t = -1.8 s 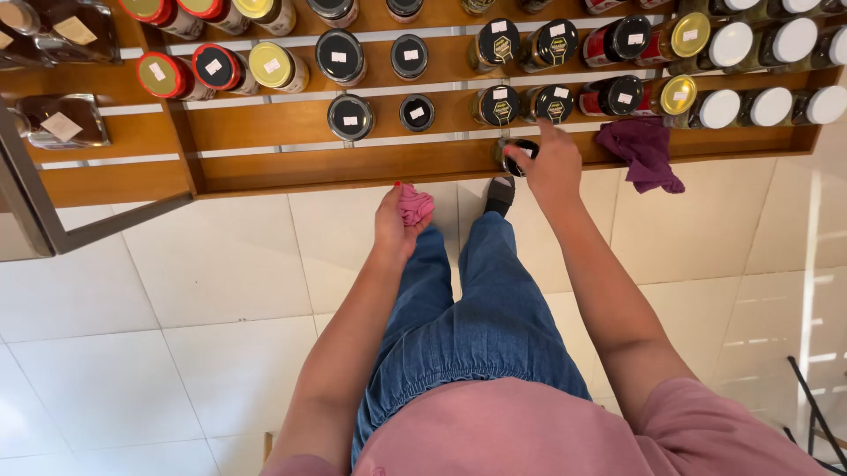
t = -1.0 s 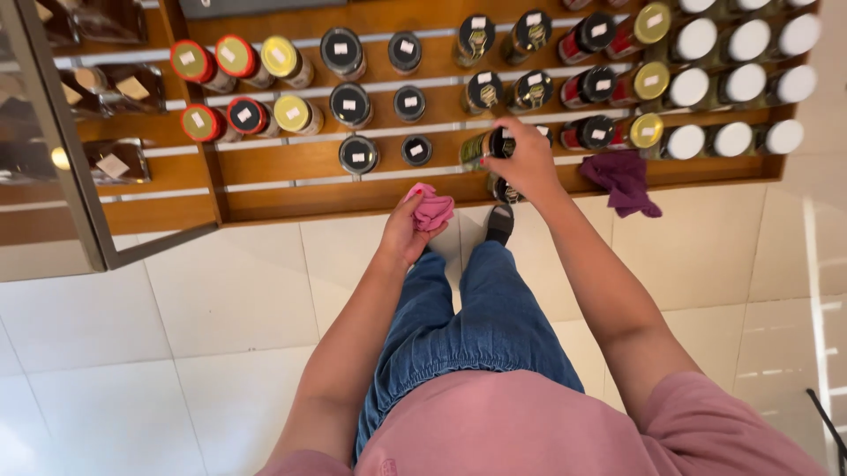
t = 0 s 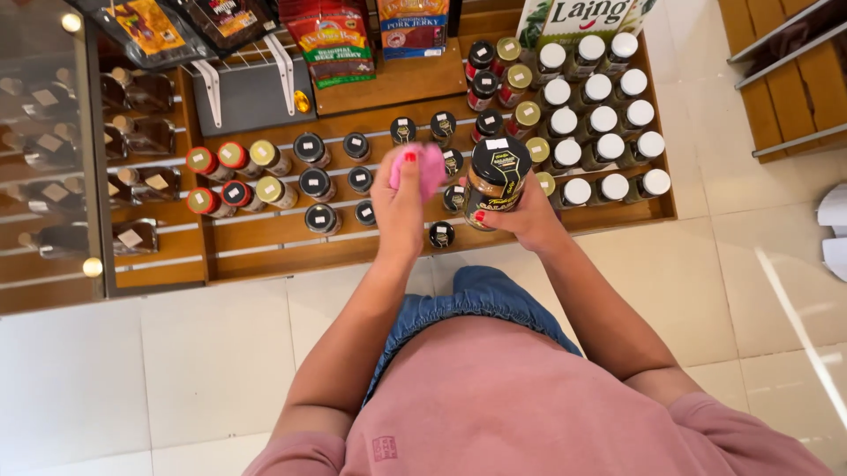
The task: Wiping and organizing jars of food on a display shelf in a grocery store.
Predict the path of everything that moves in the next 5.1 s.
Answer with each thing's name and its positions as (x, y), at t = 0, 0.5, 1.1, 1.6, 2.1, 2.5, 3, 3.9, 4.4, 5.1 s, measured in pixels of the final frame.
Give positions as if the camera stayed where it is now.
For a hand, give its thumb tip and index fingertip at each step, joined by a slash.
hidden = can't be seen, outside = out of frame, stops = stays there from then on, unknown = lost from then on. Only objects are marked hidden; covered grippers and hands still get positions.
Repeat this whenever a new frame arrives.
pink cloth: (421, 169) (523, 185) (470, 202) (398, 154) (374, 158) (366, 148) (377, 134) (401, 124) (415, 177) (419, 168)
black-lidded jar with black and yellow label: (496, 181) (536, 223) (504, 169) (437, 181) (414, 170) (414, 173) (408, 172) (373, 144) (383, 141) (428, 215)
left hand: (412, 159)/(420, 150) (561, 205)/(551, 183) (500, 227)/(480, 178) (382, 164)/(411, 137) (435, 231)/(378, 112) (438, 230)/(368, 116) (426, 196)/(394, 131) (376, 149)/(363, 108) (382, 154)/(385, 115) (443, 204)/(428, 146)
right hand: (478, 216)/(482, 157) (508, 252)/(504, 208) (489, 204)/(497, 154) (424, 222)/(437, 147) (465, 147)/(415, 139) (480, 145)/(428, 126) (426, 131)/(405, 123) (404, 170)/(403, 136) (410, 200)/(392, 166) (410, 174)/(404, 160)

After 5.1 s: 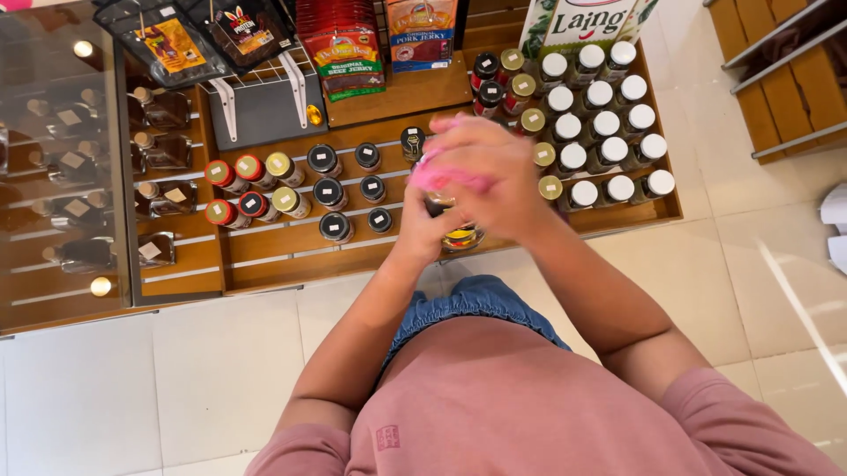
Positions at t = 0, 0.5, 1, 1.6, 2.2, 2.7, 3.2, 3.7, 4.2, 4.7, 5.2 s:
pink cloth: (450, 175) (478, 148) (495, 169) (507, 184) (545, 222) (553, 243) (536, 247) (508, 234) hidden hidden hidden
dark purple cloth: (557, 228) (557, 228) (557, 228) (557, 228) (557, 228) (554, 218) (534, 217) (518, 187) (500, 179) (503, 177) (523, 186)
black-lidded jar with black and yellow label: (454, 222) (462, 185) (481, 178) (439, 191) (439, 208) stops
black-lidded jar with black and yellow label: hidden hidden hidden (482, 196) (482, 196) (482, 196) (490, 201) (491, 205) (479, 165) stops
left hand: (469, 211)/(451, 157) (485, 210)/(462, 157) (494, 203)/(478, 157) (450, 204)/(441, 176) (447, 219)/(439, 194) (450, 229)/(436, 192) (490, 214)/(494, 189) (485, 215)/(497, 198) (475, 178)/(482, 152) stops
right hand: (441, 180)/(436, 167) (494, 155)/(480, 154) (482, 173)/(463, 173) (516, 170)/(510, 172) (546, 209)/(544, 214) (551, 243)/(562, 230) (538, 248)/(540, 243) (499, 232)/(510, 227) (475, 236)/(468, 215) (497, 238)/(478, 228) (530, 242)/(522, 241)

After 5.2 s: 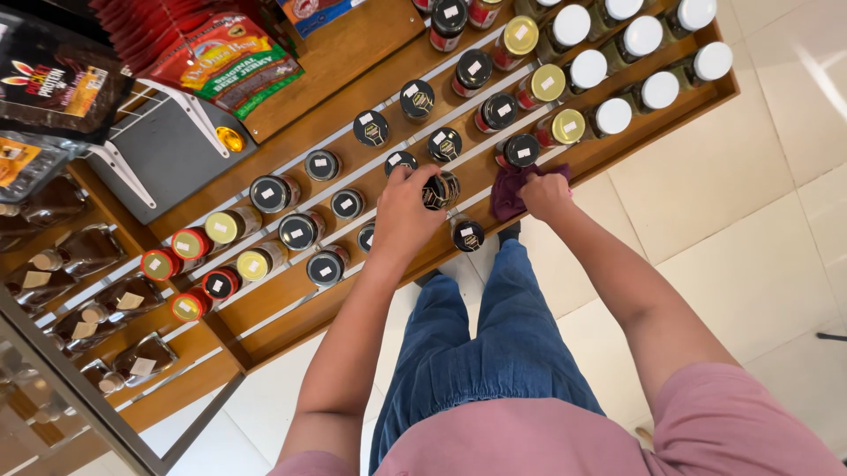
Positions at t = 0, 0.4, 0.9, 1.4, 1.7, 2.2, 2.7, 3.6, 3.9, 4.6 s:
pink cloth: hidden (508, 187) (499, 237) (481, 243) (484, 258) (582, 118) (488, 180) (413, 320) (437, 325) (460, 257)
dark purple cloth: (511, 190) (479, 207) stops
black-lidded jar with black and yellow label: (441, 190) (449, 226) (461, 259) (439, 239) (440, 230) (456, 242) (461, 274) (431, 270) (379, 227) (412, 289)
left hand: (440, 211)/(438, 169) (443, 243)/(441, 198) (461, 279)/(473, 222) (480, 254)/(437, 205) (483, 238)/(433, 197) (497, 258)/(460, 203) (500, 302)/(460, 221) (336, 255)/(415, 187) (272, 241)/(364, 198) (402, 318)/(395, 228)
right hand: (538, 201)/(529, 199) (512, 170)/(499, 172) (499, 251)/(450, 197) (487, 184)/(440, 185) (493, 201)/(450, 206) (639, 111)/(612, 56) (498, 157)/(468, 156) (439, 345)/(406, 339) (446, 337)/(419, 348) (465, 319)/(437, 213)

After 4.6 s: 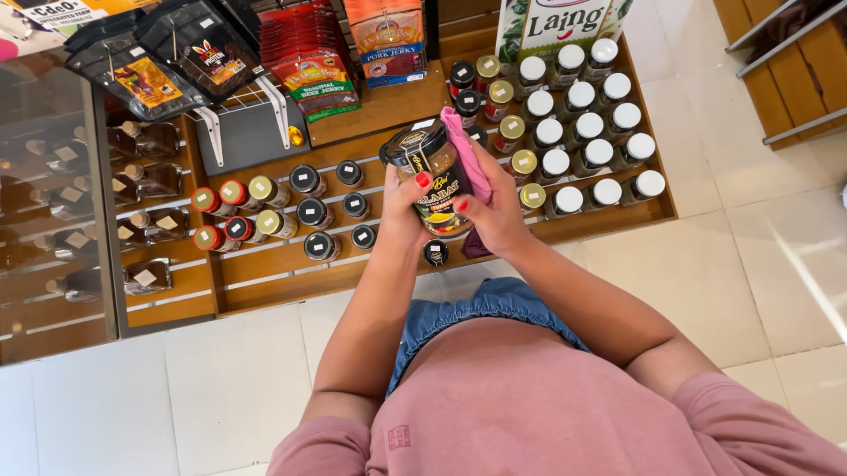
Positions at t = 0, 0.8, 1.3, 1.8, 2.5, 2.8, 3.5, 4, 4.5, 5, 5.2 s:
pink cloth: (467, 156) (466, 142) (455, 145) (445, 148) (426, 188) (429, 202) (423, 212) (421, 164) (417, 185) (424, 151) (423, 145)
black-lidded jar with black and yellow label: (431, 178) (433, 159) (454, 170) (438, 179) (425, 202) (432, 213) (427, 225) (434, 224) stops
left hand: (425, 177)/(433, 137) (464, 166)/(424, 136) (488, 182)/(430, 148) (460, 183)/(422, 159) (418, 217)/(402, 189) (395, 236)/(391, 221) (395, 238)/(395, 229) (392, 236)/(392, 227) (395, 234)/(396, 227) (424, 201)/(398, 153) (437, 204)/(431, 160)
right hand: (461, 191)/(459, 135) (493, 132)/(462, 118) (469, 162)/(452, 158) (446, 148)/(442, 135) (426, 214)/(419, 181) (431, 227)/(425, 195) (426, 239)/(419, 206) (425, 175)/(424, 159) (426, 199)/(410, 186) (433, 175)/(411, 140) (431, 181)/(404, 137)

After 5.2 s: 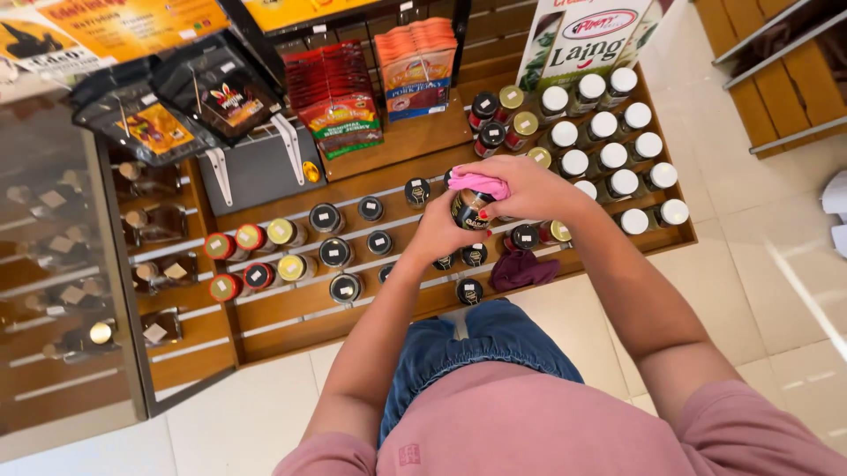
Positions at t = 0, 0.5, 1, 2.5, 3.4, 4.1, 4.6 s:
pink cloth: (478, 184) (520, 154) (470, 195) (530, 184) (462, 158) (502, 175) (507, 197)
black-lidded jar with black and yellow label: (471, 209) (474, 202) (454, 184) (452, 177) (490, 219) (459, 151) (466, 165)
left hand: (488, 238)/(478, 193) (467, 195)/(477, 185) (424, 180)/(468, 170) (466, 188)/(453, 158) (472, 217)/(504, 201) (480, 166)/(453, 145) (491, 186)/(452, 153)
right hand: (486, 219)/(458, 176) (545, 144)/(508, 141) (473, 210)/(480, 173) (558, 174)/(526, 164) (486, 131)/(446, 169) (491, 199)/(498, 169) (517, 196)/(505, 178)

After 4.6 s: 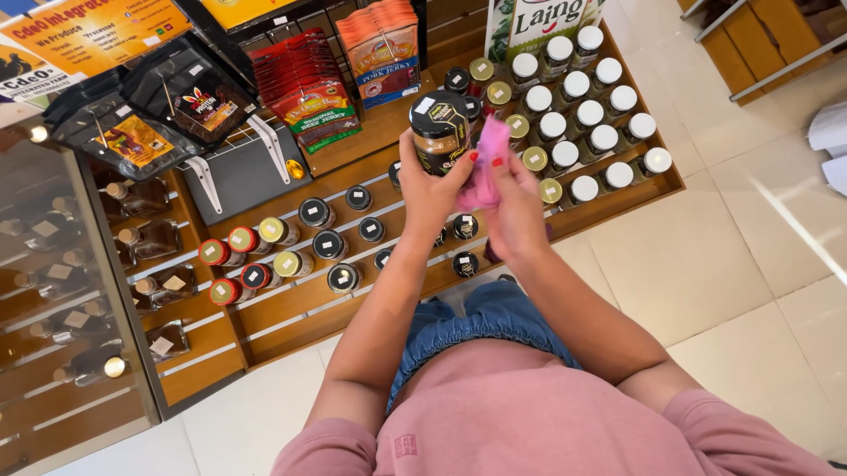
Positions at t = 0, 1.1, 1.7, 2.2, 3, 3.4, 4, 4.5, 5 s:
pink cloth: (487, 164) (457, 169) (452, 181) (451, 180) (406, 201) (400, 187) (431, 153) (396, 151) (439, 102)
black-lidded jar with black and yellow label: (439, 132) (447, 182) (447, 189) (446, 188) (450, 180) (450, 180) hidden hidden hidden
black-lidded jar with black and yellow label: hidden (423, 207) (423, 207) (423, 207) (422, 210) (413, 207) (422, 189) (420, 135) (418, 154)
left hand: (469, 153)/(427, 125) (440, 203)/(417, 172) (402, 225)/(398, 217) (402, 226)/(400, 219) (399, 235)/(398, 230) (394, 231)/(390, 224) (430, 211)/(417, 179) (373, 152)/(420, 138) (371, 147)/(422, 126)
right hand: (497, 161)/(483, 144) (448, 198)/(461, 168) (449, 204)/(454, 170) (448, 204)/(456, 172) (412, 218)/(399, 193) (409, 203)/(398, 177) (424, 139)/(425, 153) (401, 185)/(388, 151) (453, 119)/(443, 79)

